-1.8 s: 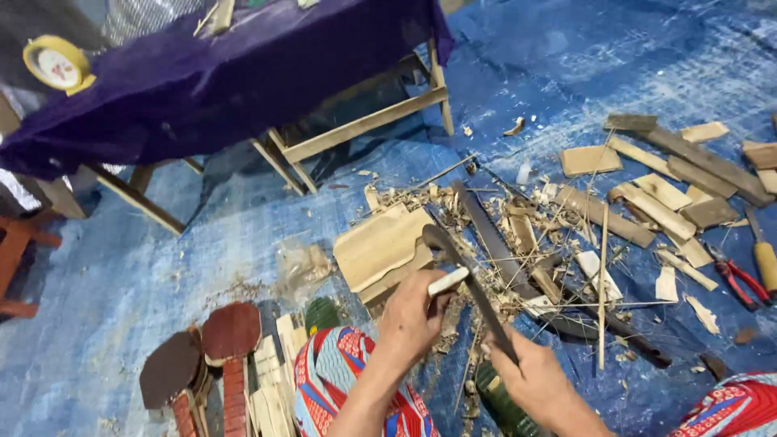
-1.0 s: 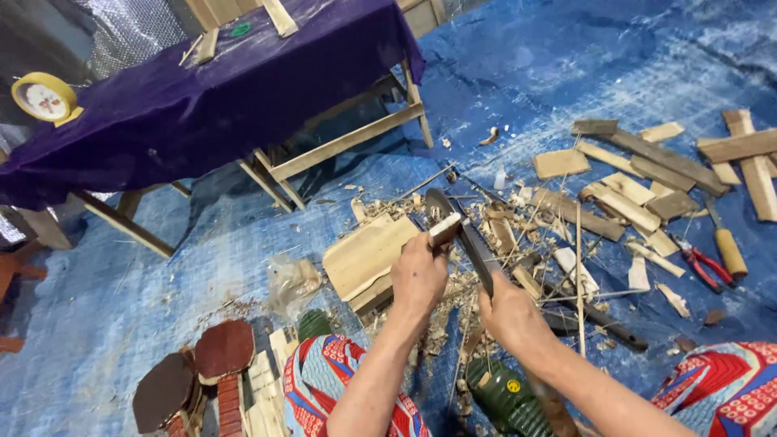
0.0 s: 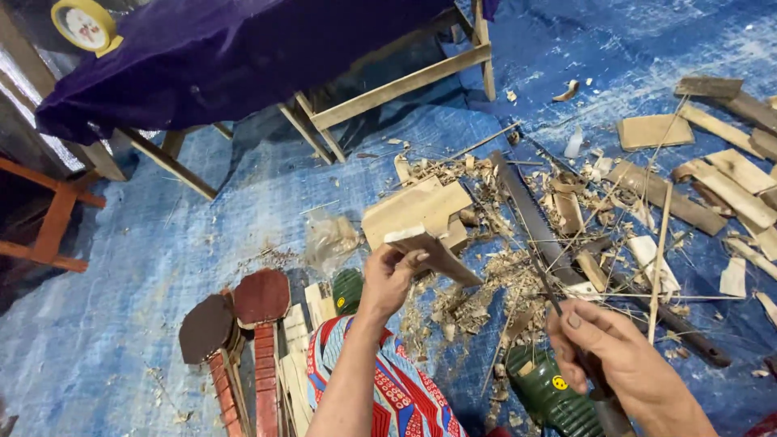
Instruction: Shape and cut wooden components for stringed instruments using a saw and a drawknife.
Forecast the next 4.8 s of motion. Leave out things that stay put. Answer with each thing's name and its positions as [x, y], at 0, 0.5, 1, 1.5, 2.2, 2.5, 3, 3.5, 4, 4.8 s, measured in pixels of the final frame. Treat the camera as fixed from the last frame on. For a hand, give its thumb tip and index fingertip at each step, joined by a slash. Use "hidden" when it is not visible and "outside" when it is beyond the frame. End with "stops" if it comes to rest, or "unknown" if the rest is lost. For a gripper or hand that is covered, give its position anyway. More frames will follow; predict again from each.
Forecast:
long flat wooden slat: [435, 256] [446, 267] [461, 277] [432, 258] [413, 309] [432, 302] [535, 300] [383, 271] [331, 279] [277, 306]
long hooked knife: [556, 303] [490, 272] [495, 270] [505, 280] [489, 313] [489, 313] [489, 313] [526, 351] [531, 333] [536, 346]
left hand: [423, 254]/[423, 250] [444, 273]/[444, 257] [470, 286]/[469, 267] [420, 258]/[419, 248] [335, 239]/[334, 237] [366, 237]/[359, 222] [499, 351]/[513, 292] [362, 243]/[366, 233] [269, 258]/[275, 244] [153, 325]/[171, 291]
right hand: [561, 320]/[547, 330] [513, 309]/[488, 268] [520, 306]/[492, 269] [517, 294]/[501, 295] [492, 323]/[485, 322] [475, 366]/[469, 356] [530, 299]/[525, 287] [533, 384]/[543, 349] [551, 375]/[545, 359] [526, 383]/[516, 360]

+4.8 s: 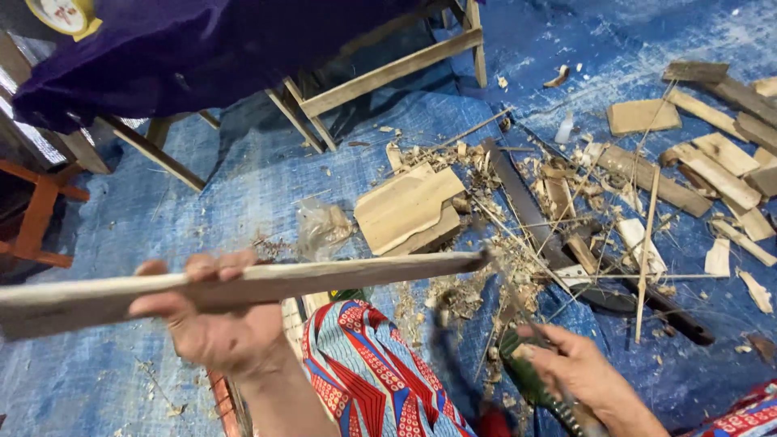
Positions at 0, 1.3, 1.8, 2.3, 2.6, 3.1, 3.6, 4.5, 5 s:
long flat wooden slat: [273, 283] [285, 267] [289, 258] [267, 277] [251, 291] [262, 295] [268, 311] [401, 256] [375, 266]
long hooked knife: [531, 322] [473, 314] [502, 322] [513, 312] [564, 305] [516, 316] [537, 305] [457, 273] [422, 308]
left hand: [145, 302]/[162, 267] [187, 266]/[196, 235] [199, 247]/[206, 219] [46, 317]/[38, 272] [22, 333]/[22, 290] [96, 321]/[101, 282] [54, 368]/[46, 317] [383, 231]/[376, 217] [330, 262]/[322, 247]
right hand: [522, 357]/[511, 336] [497, 373]/[487, 351] [505, 363]/[500, 350] [518, 349]/[514, 340] [557, 335]/[553, 326] [518, 359]/[512, 346] [537, 347]/[531, 338] [468, 322]/[482, 323] [430, 356]/[438, 354]

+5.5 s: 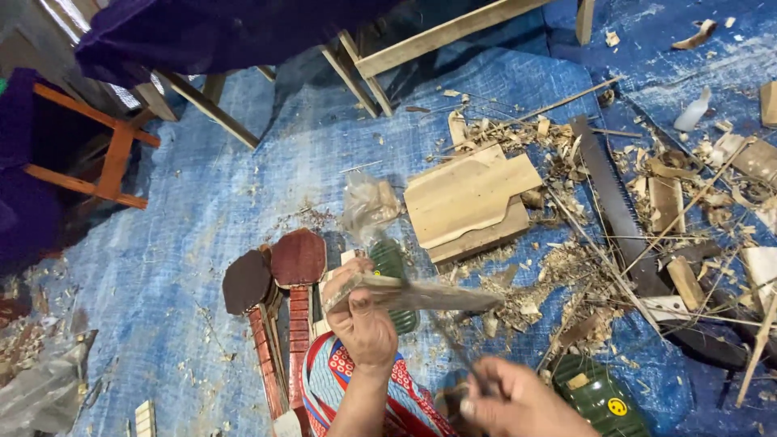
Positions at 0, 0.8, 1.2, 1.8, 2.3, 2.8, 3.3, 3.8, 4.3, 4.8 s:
long flat wooden slat: [415, 295] [408, 310] [409, 295] [403, 300] [403, 303] [404, 302] [400, 296] [406, 293] [421, 277] [400, 264]
long hooked knife: [443, 331] [446, 330] [452, 319] [456, 319] [455, 334] [467, 329] [464, 326] [476, 321] [508, 326] [567, 308]
left hand: [358, 297]/[355, 277] [357, 300]/[352, 280] [358, 292]/[355, 274] [351, 294]/[350, 273] [356, 294]/[359, 274] [361, 294]/[360, 276] [361, 289]/[366, 271] [376, 285]/[380, 263] [410, 261]/[413, 252] [379, 251]/[367, 225]
right hand: [463, 398]/[473, 394] [467, 397]/[479, 393] [466, 396]/[480, 394] [473, 395]/[481, 393] [472, 403]/[482, 402] [482, 390]/[494, 389] [483, 391]/[499, 394] [496, 394]/[509, 396] [517, 378]/[530, 365] [567, 354]/[579, 368]

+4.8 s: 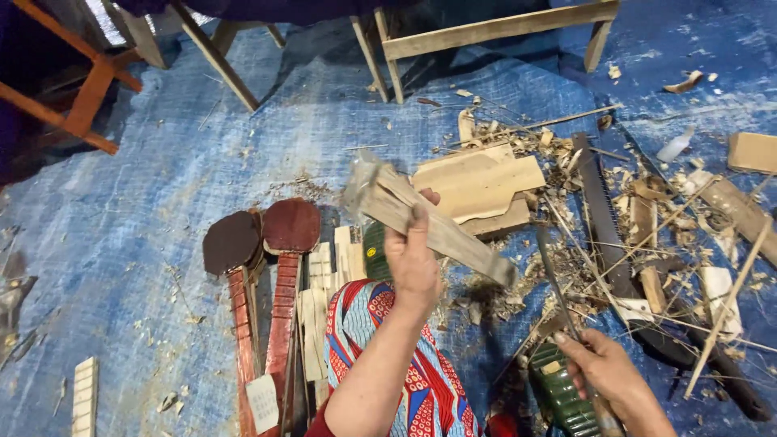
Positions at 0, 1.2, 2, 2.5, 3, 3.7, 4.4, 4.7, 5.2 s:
long flat wooden slat: [433, 227] [456, 247] [462, 261] [460, 255] [469, 263] [463, 256] [460, 261] [458, 263] [457, 254]
long hooked knife: [560, 297] [452, 298] [463, 295] [459, 284] [459, 295] [473, 287] [482, 295] [481, 297] [491, 303]
left hand: [418, 210]/[404, 187] [382, 239]/[406, 226] [388, 237]/[412, 227] [386, 237]/[409, 226] [397, 237]/[418, 226] [394, 228]/[414, 219] [392, 229]/[409, 222] [381, 230]/[404, 226] [387, 223]/[407, 217]
right hand: [556, 338]/[564, 352] [464, 362]/[477, 359] [474, 353]/[487, 352] [472, 353]/[484, 353] [476, 361]/[487, 360] [478, 348]/[492, 351] [486, 347]/[496, 347] [484, 351]/[494, 350] [493, 354]/[500, 353]

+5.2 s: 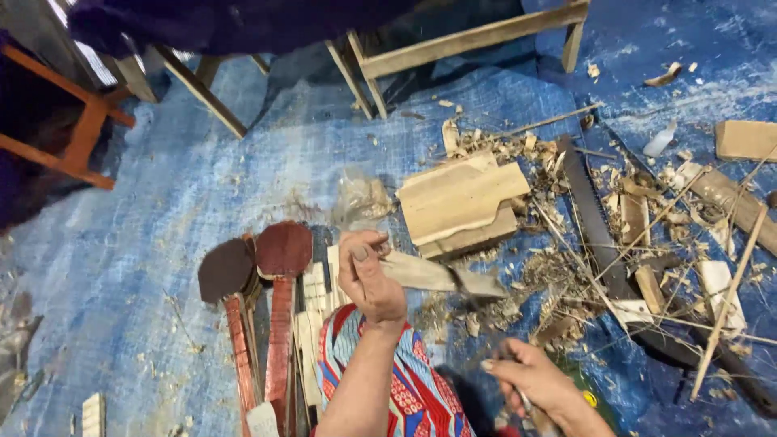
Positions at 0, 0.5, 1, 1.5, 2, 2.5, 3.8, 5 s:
long flat wooden slat: [431, 274] [434, 273] [427, 264] [427, 268] [431, 269] [429, 267] [438, 271] [451, 270]
long hooked knife: [481, 316] [441, 322] [459, 316] [467, 309] [479, 317] [488, 317] [510, 304] [490, 292]
left hand: [357, 249]/[380, 239] [347, 249]/[370, 239] [340, 234]/[359, 224] [334, 232]/[355, 224] [347, 236]/[366, 228] [370, 228]/[358, 213] [427, 248]/[430, 230] [419, 239]/[426, 220]
right hand: [485, 368]/[492, 366] [467, 391]/[475, 386] [470, 379]/[482, 379] [475, 371]/[483, 369] [480, 365]/[494, 365] [488, 359]/[501, 361] [509, 344]/[522, 348] [500, 337]/[518, 343]

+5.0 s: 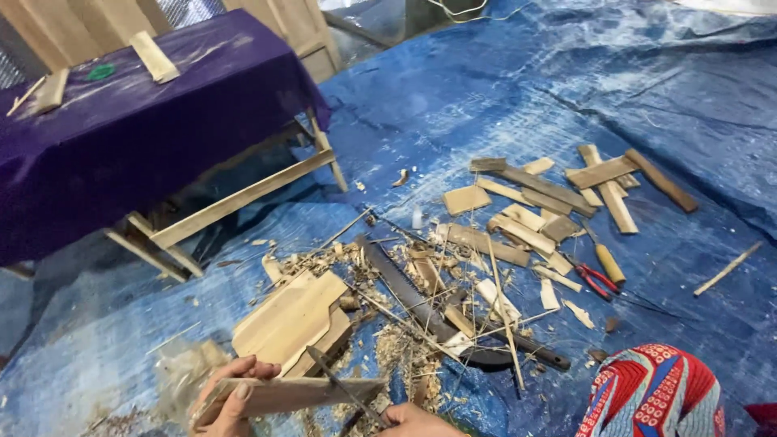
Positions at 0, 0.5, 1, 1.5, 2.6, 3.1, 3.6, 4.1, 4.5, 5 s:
long flat wooden slat: [291, 395] [265, 403] [267, 411] [273, 405] [273, 398] [273, 402] [276, 401] [279, 403] [275, 401] [277, 391]
long hooked knife: [350, 393] [377, 407] [324, 435] outside outside outside outside outside [366, 407] [365, 401]
left hand: [247, 382]/[252, 361] [177, 406]/[171, 377] [196, 419]/[211, 398] [187, 422]/[206, 418] [185, 408]/[201, 408] [182, 409]/[199, 411] [173, 410]/[187, 406] [171, 410]/[189, 406] [202, 412]/[176, 374] [233, 383]/[210, 386]
right hand: [376, 431]/[392, 426] outside outside outside outside outside outside outside outside outside

